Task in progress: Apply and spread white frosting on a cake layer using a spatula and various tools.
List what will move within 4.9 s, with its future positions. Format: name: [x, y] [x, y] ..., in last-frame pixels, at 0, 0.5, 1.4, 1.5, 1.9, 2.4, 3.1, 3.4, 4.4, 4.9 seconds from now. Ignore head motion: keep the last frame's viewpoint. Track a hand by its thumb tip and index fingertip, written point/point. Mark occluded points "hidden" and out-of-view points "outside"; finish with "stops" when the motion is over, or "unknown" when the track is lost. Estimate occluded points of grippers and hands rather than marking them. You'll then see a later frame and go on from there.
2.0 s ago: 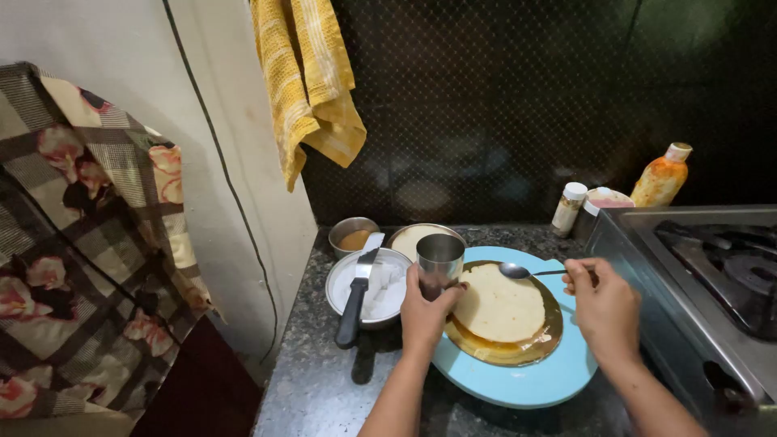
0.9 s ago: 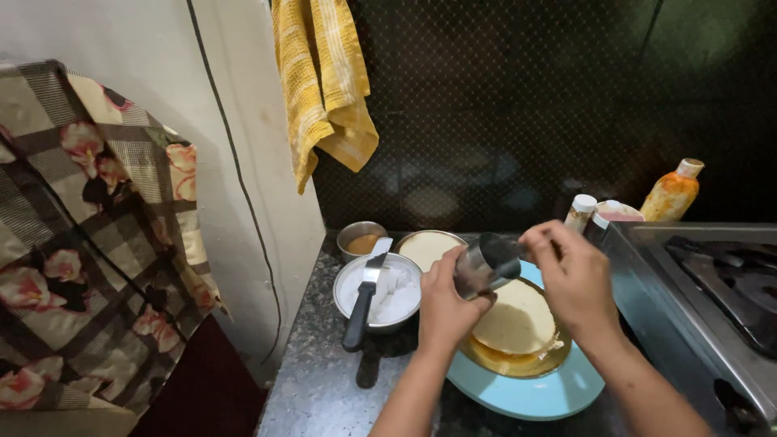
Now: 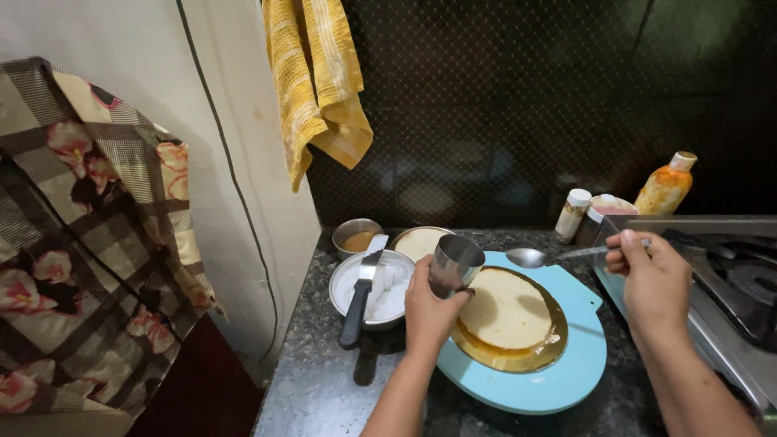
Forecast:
metal spoon: [568, 254] [574, 287] [553, 278] [553, 278] [544, 271] [550, 270] [545, 273] [533, 271] [550, 275] [538, 272]
right hand: [627, 233]/[612, 243] [620, 267]/[608, 277] [592, 260]/[583, 270] [590, 260]/[582, 269] [578, 257]/[570, 263] [578, 257]/[573, 262] [575, 262]/[571, 266] [559, 260]/[554, 265] [578, 265]/[575, 269] [559, 268]/[558, 268]

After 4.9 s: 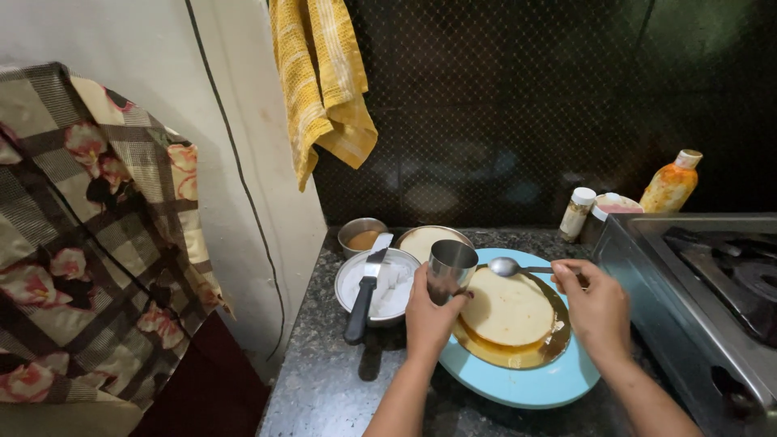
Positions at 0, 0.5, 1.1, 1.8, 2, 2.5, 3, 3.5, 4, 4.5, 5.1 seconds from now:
steel tumbler: [450, 268] [448, 267] [447, 267] [458, 263] [459, 257] [480, 241] [517, 204] [512, 217] stops
metal spoon: [539, 269] [552, 274] [545, 272] [487, 244] [478, 235] hidden hidden hidden hidden [525, 219] [525, 219]
left hand: [468, 297]/[434, 262] [466, 296]/[430, 260] [465, 295]/[430, 260] [474, 292]/[440, 253] [477, 283]/[444, 245] [498, 268]/[461, 230] [462, 255]/[451, 236] [461, 252]/[456, 233] [465, 253]/[455, 235] [477, 268]/[464, 248] [475, 274]/[463, 261]
right hand: [560, 265]/[559, 265] [577, 275]/[573, 273] [573, 278]/[565, 279] [495, 234]/[495, 234] [480, 243]/[478, 231] [471, 253]/[528, 176] [506, 213]/[530, 172] [499, 228]/[521, 192] [499, 236]/[530, 201] [522, 266]/[529, 255] [534, 273]/[531, 269]

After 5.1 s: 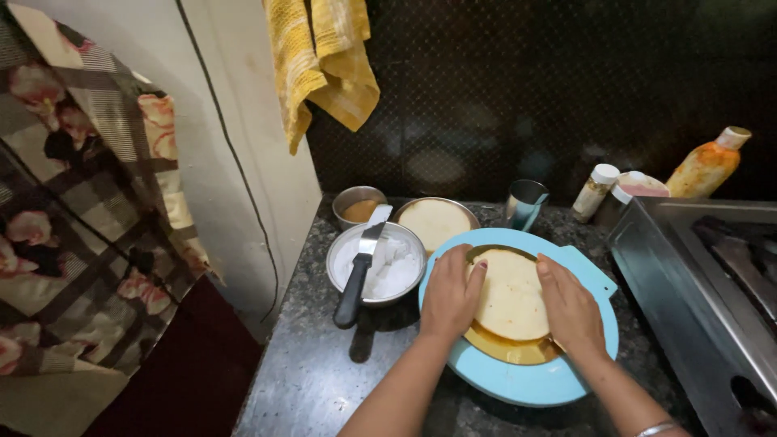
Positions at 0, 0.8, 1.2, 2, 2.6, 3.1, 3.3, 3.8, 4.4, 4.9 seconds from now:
right hand: [546, 266]/[542, 259] [545, 267]/[540, 258] [543, 268]/[542, 259] [547, 267]/[540, 257] [550, 265]/[543, 258] [549, 264]/[544, 253] [547, 262]/[543, 252] [547, 268]/[542, 259] [534, 255]/[561, 228] [524, 213]/[543, 182]

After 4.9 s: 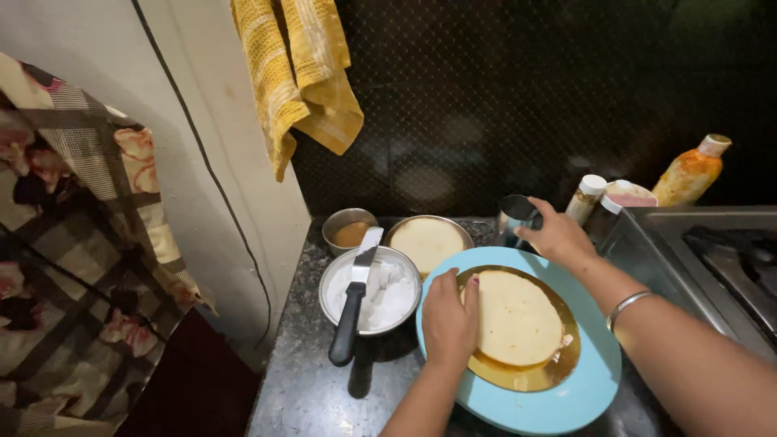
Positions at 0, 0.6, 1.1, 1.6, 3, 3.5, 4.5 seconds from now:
steel tumbler: [516, 220] [519, 220] [500, 220] [492, 256] [494, 263] [471, 256] [461, 257]
metal spoon: hidden hidden hidden [511, 257] [564, 246] [582, 254] [563, 291]
left hand: [473, 279]/[455, 271] [469, 281]/[450, 270] [492, 271]/[452, 226] [503, 291]/[473, 238] [491, 298]/[475, 239] [476, 292]/[452, 239] [477, 292]/[443, 241]
right hand: [517, 230]/[534, 197] [525, 227]/[533, 222] [532, 230]/[530, 221] [526, 262]/[518, 252] [617, 226]/[593, 234] [645, 235]/[624, 241] [606, 271]/[589, 280]

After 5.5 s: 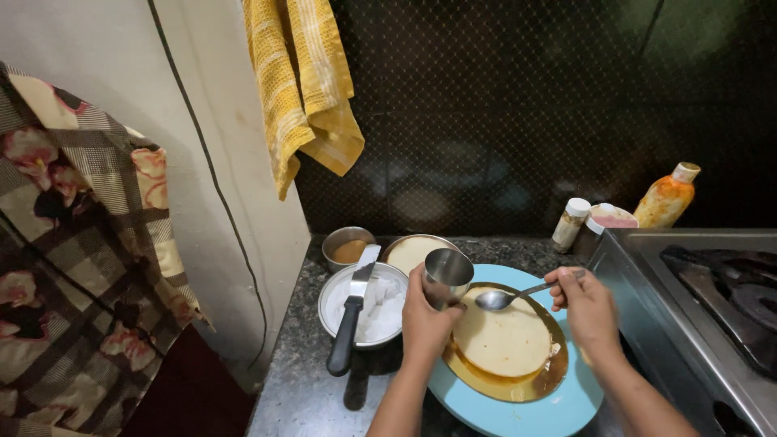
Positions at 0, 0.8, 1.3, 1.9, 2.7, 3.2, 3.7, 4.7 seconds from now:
metal spoon: [529, 290] [545, 289] [556, 295] [564, 302] [541, 287] [557, 292] [564, 301] [461, 266]
right hand: [564, 271]/[550, 281] [578, 274]/[567, 282] [589, 279]/[577, 288] [601, 286]/[589, 295] [570, 275]/[560, 279] [584, 281]/[577, 286] [594, 287]/[584, 296] [466, 258]/[468, 260]

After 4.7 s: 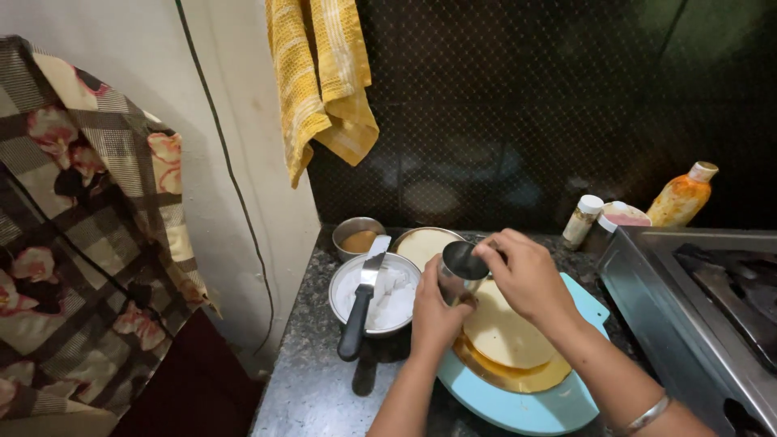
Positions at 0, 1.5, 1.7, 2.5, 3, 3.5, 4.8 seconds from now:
metal spoon: [475, 255] [585, 303] [576, 298] [604, 313] [616, 321] [609, 307] [565, 258]
right hand: [480, 248]/[482, 250] [628, 288]/[611, 295] [618, 285]/[605, 289] [647, 296]/[632, 303] [661, 301]/[646, 309] [652, 293]/[640, 300] [601, 250]/[591, 250]

